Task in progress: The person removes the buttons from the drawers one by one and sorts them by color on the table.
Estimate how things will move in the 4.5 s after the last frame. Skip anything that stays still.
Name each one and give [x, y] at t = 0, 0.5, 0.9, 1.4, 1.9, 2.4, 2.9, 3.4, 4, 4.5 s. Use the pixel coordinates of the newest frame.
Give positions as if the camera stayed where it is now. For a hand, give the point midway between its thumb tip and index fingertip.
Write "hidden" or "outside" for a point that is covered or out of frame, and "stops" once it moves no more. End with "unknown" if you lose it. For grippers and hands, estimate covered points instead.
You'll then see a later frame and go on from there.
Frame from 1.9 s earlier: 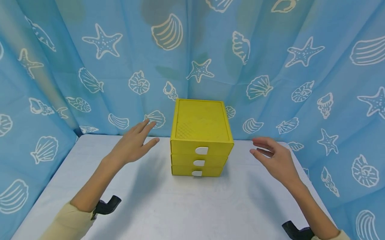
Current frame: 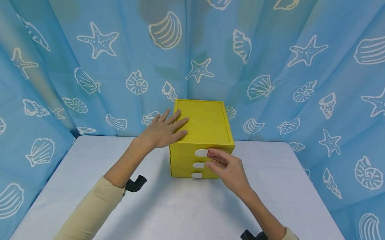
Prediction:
yellow drawer with white handle: [202, 151] [202, 151] [201, 151] [201, 152] [201, 155] [201, 161] [201, 168] [202, 173] [202, 179] [203, 184]
right hand: [209, 156] [207, 156] [206, 154] [206, 153] [207, 158] [207, 163] [207, 170] [208, 175] [208, 181] [209, 186]

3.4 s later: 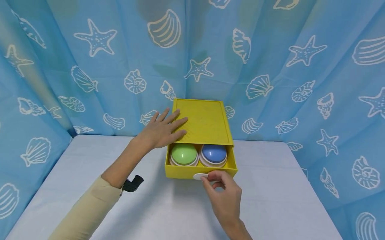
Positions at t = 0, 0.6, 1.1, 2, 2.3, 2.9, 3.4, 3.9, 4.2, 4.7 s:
yellow drawer with white handle: [201, 173] [201, 179] [202, 184] stops
green button with white base: [184, 155] [184, 155] [184, 155] [184, 155] [184, 155] [184, 155] [184, 155] [180, 163] stops
right hand: [207, 175] [207, 181] [209, 186] [212, 182] [209, 167] [195, 156] [187, 158] [186, 160] stops

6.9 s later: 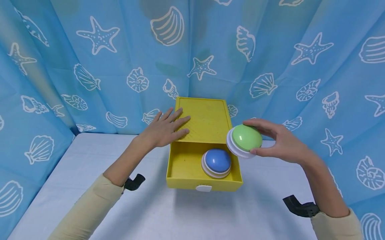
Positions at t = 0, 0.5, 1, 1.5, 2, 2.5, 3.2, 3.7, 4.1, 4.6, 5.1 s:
green button with white base: [245, 140] [255, 141] [258, 143] [255, 146] [252, 150] [249, 152] [246, 153] [247, 152] stops
right hand: [247, 137] [256, 137] [258, 139] [255, 143] [251, 145] [247, 148] [244, 149] [245, 148] [245, 148] [246, 143] [248, 135]

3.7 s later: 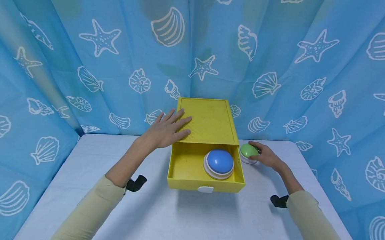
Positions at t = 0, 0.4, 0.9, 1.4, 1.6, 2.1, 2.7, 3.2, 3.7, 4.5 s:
right hand: [248, 149] [249, 148] [250, 143] [251, 136] [251, 135] [234, 151] [219, 158] [218, 161] [217, 163] [221, 158]

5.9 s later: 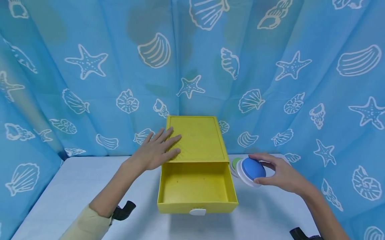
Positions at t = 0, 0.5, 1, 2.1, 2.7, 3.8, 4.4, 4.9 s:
blue button with white base: [251, 171] [253, 177] [251, 182] [249, 186] stops
right hand: [251, 165] [252, 172] [249, 178] [246, 181] [245, 181] [244, 181] [241, 175] [244, 179]

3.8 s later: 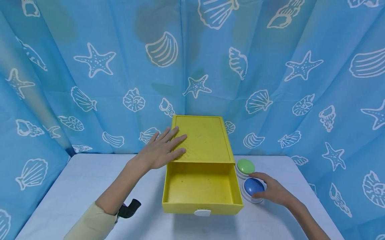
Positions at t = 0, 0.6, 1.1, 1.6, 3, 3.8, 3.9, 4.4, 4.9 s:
yellow drawer with white handle: [203, 209] [203, 209] [203, 209] [203, 209] [203, 207] [202, 198] [202, 195] [201, 182] [200, 171]
right hand: [249, 182] [247, 177] [250, 181] [228, 211] [209, 212] [208, 200] [208, 197] [207, 184] [206, 173]

